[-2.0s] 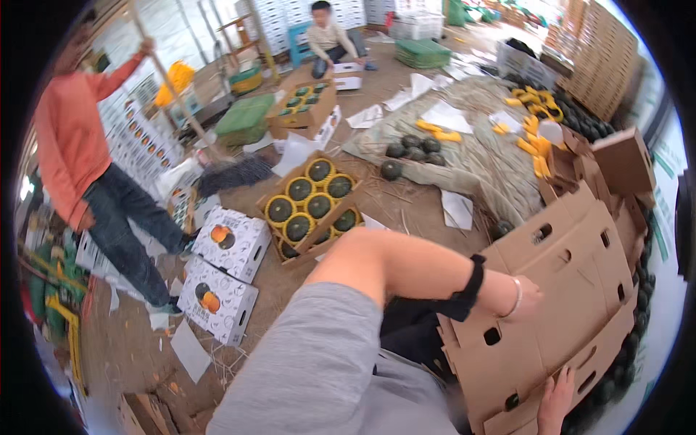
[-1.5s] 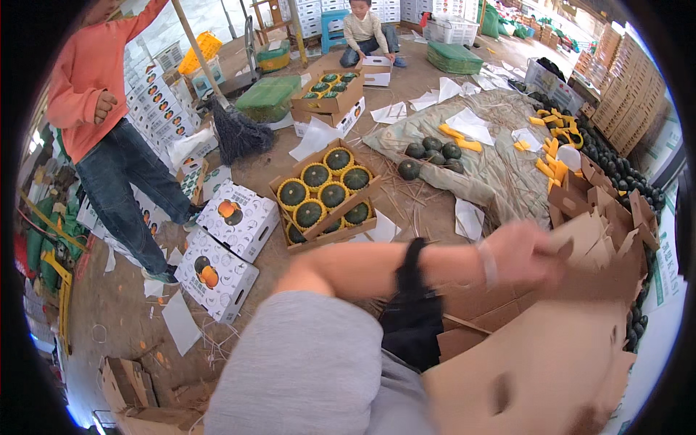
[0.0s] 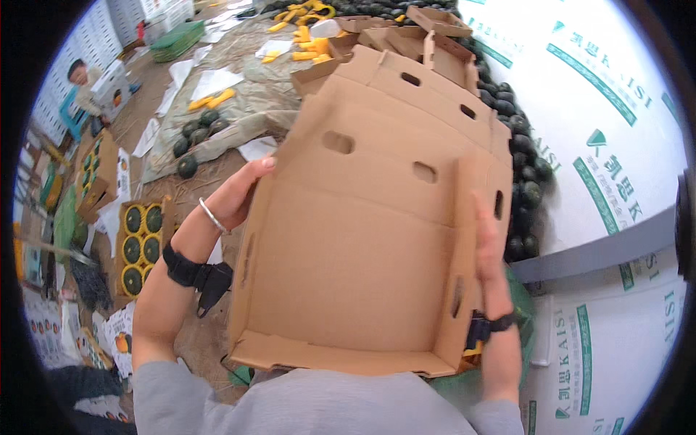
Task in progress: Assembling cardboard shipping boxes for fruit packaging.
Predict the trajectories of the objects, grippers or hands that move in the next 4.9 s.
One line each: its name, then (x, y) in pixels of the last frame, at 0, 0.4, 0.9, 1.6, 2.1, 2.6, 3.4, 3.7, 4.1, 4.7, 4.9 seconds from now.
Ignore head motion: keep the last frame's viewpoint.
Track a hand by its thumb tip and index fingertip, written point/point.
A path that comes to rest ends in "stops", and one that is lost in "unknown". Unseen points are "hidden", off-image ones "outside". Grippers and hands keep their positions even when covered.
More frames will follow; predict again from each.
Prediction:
brown cardboard fruit box: (353, 261) (363, 285) (380, 186) hidden hidden hidden hidden hidden hidden hidden hidden
brown cardboard fruit box: (435, 100) (435, 100) (417, 135) (394, 179) (417, 186) (401, 191) (383, 185) (372, 151) (373, 168) (368, 178) (368, 181)
left hand: (272, 157)/(292, 149) (256, 158)/(274, 159) (315, 118)/(314, 75) (348, 192)/(329, 138) (359, 185)/(362, 167) (311, 292)/(310, 270) (341, 297)/(345, 285) (370, 292)/(367, 289) (372, 291)/(371, 285) stops
right hand: (491, 210)/(476, 196) (490, 226)/(471, 215) (494, 163)/(495, 159) (496, 258)/(509, 240) (496, 248)/(490, 227) (496, 303)/(494, 289) (456, 301)/(440, 292) (456, 295)/(444, 287) (461, 296)/(442, 283) (454, 306)/(439, 295) (454, 307)/(436, 295)

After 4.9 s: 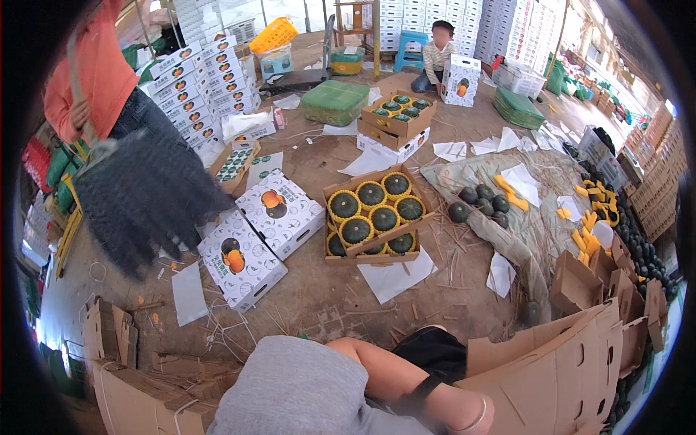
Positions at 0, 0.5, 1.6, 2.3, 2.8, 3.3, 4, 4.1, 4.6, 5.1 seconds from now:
brown cardboard fruit box: (549, 386) (542, 394) (444, 407) (648, 364) stops
brown cardboard fruit box: hidden hidden (590, 415) (590, 415) (573, 415) (574, 406) (574, 409) (587, 413) (521, 415) (510, 426)
left hand: (460, 433)/(461, 427) outside (550, 299)/(544, 316) (513, 308)/(527, 273) (499, 390)/(534, 381) (462, 353)/(464, 351) (476, 410)/(483, 410) (519, 412)/(533, 409) (538, 336)/(545, 322) (524, 333)/(528, 327)

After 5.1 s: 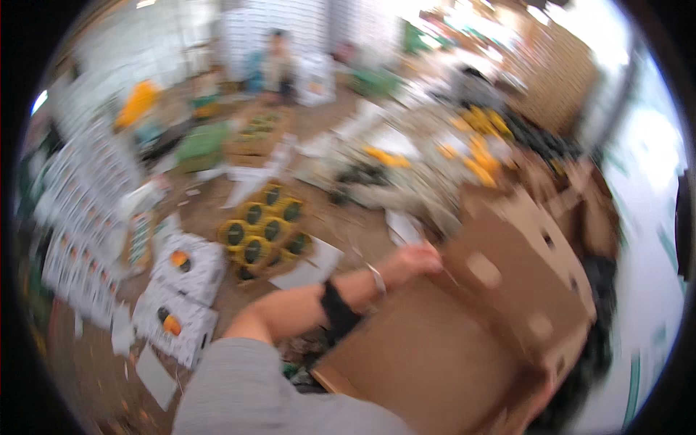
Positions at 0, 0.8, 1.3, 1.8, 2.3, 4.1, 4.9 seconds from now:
brown cardboard fruit box: (446, 348) (540, 299) (628, 182) stops
brown cardboard fruit box: hidden hidden (506, 297) (502, 322) (484, 345) (582, 362) (434, 368)
left hand: (433, 262)/(435, 255) (486, 224)/(510, 180) (435, 284)/(440, 246) (437, 321)/(465, 307) (379, 329)/(392, 319) (488, 224)/(494, 215) (409, 208)/(429, 246)
right hand: (543, 369)/(542, 351) (574, 334)/(580, 329) (515, 409)/(532, 403) (515, 400)/(518, 395) outside/(506, 430) (513, 413)/(521, 404) (544, 369)/(537, 357)

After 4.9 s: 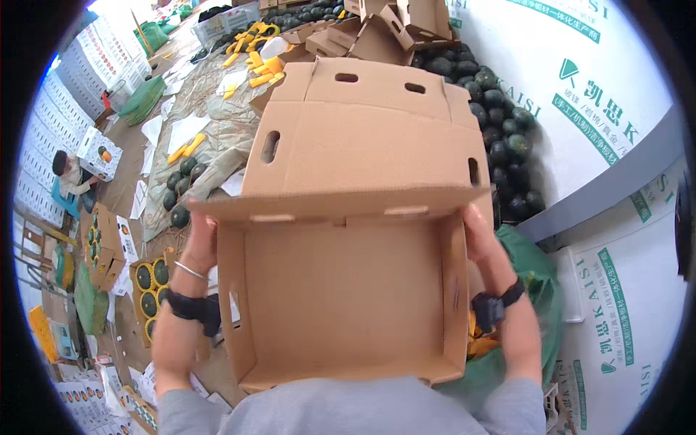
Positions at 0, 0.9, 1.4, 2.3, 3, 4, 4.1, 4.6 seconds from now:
brown cardboard fruit box: (343, 294) (407, 53) stops
brown cardboard fruit box: (368, 136) (373, 177) (366, 185) (349, 217) (356, 210) (332, 282) (337, 298) (396, 38)
left hand: (191, 195)/(240, 199) (264, 233)/(242, 199) (295, 222)/(327, 200) (236, 252)/(233, 221) (294, 290)/(312, 273) (180, 198)/(227, 203) (201, 196)/(250, 196) (208, 135)/(182, 81)
right hand: (466, 189)/(449, 182) (471, 217)/(496, 192) (424, 236)/(407, 209) (487, 255)/(513, 221) (434, 277)/(421, 269) (450, 186)/(434, 170) (457, 204)/(433, 204) (486, 80)/(492, 70)

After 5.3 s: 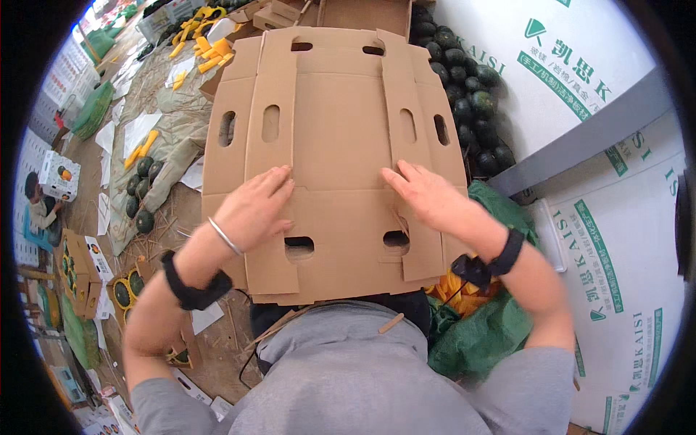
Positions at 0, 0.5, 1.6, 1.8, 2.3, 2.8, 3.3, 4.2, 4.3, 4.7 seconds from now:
brown cardboard fruit box: (339, 158) (337, 216) (366, 110) (447, 109) (315, 266) (322, 272) outside outside stops
brown cardboard fruit box: hidden hidden (318, 91) (318, 91) (318, 91) (318, 91) (318, 91) (321, 159) (319, 185) (322, 179)
left hand: (281, 224)/(290, 177) (213, 298)/(219, 286) (163, 244)/(164, 183) (149, 166)/(172, 139) (179, 193)/(195, 177) (247, 222)/(245, 182) (212, 191)/(179, 158) (182, 180)/(182, 176) (190, 248)/(188, 235) (217, 251)/(205, 234)
right hand: (414, 197)/(400, 166) (461, 266)/(458, 248) (445, 228)/(429, 214) (450, 223)/(445, 207) (416, 160)/(394, 149) (406, 212)/(403, 179) (442, 76)/(466, 40) (488, 166)/(492, 168) (482, 224)/(483, 220) (443, 229)/(451, 202)

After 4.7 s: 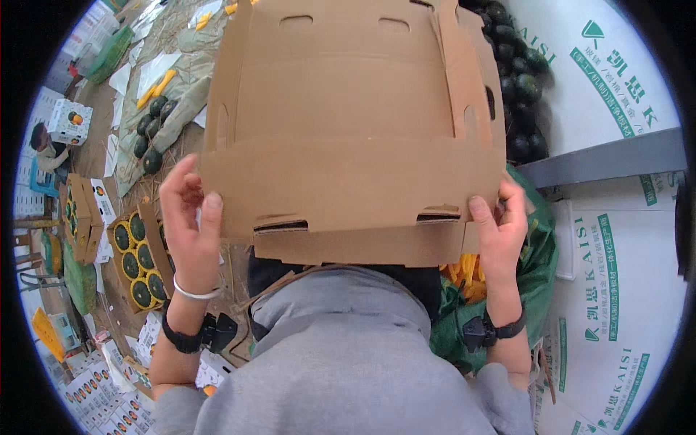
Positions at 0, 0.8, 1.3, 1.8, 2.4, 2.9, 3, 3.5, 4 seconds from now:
brown cardboard fruit box: (348, 120) (312, 183) (321, 229) (337, 215) hidden hidden hidden hidden hidden
brown cardboard fruit box: hidden (351, 26) (351, 26) (351, 26) (362, 87) (375, 110) (367, 108) (355, 135) (344, 136)
left hand: (211, 198)/(199, 178) (162, 99)/(195, 86) (172, 145)/(180, 128) (246, 118)/(244, 69) (244, 165)/(220, 121) (258, 163)/(288, 124) (211, 93)/(200, 83) (190, 201)/(187, 182) (274, 260)/(300, 219)
right hand: (476, 204)/(490, 176) (443, 264)/(439, 222) (479, 109)/(451, 96) (439, 117)/(442, 99) (478, 158)/(505, 140) (478, 182)/(464, 150) (515, 125)/(517, 128) (485, 204)/(487, 190) (448, 223)/(442, 210)

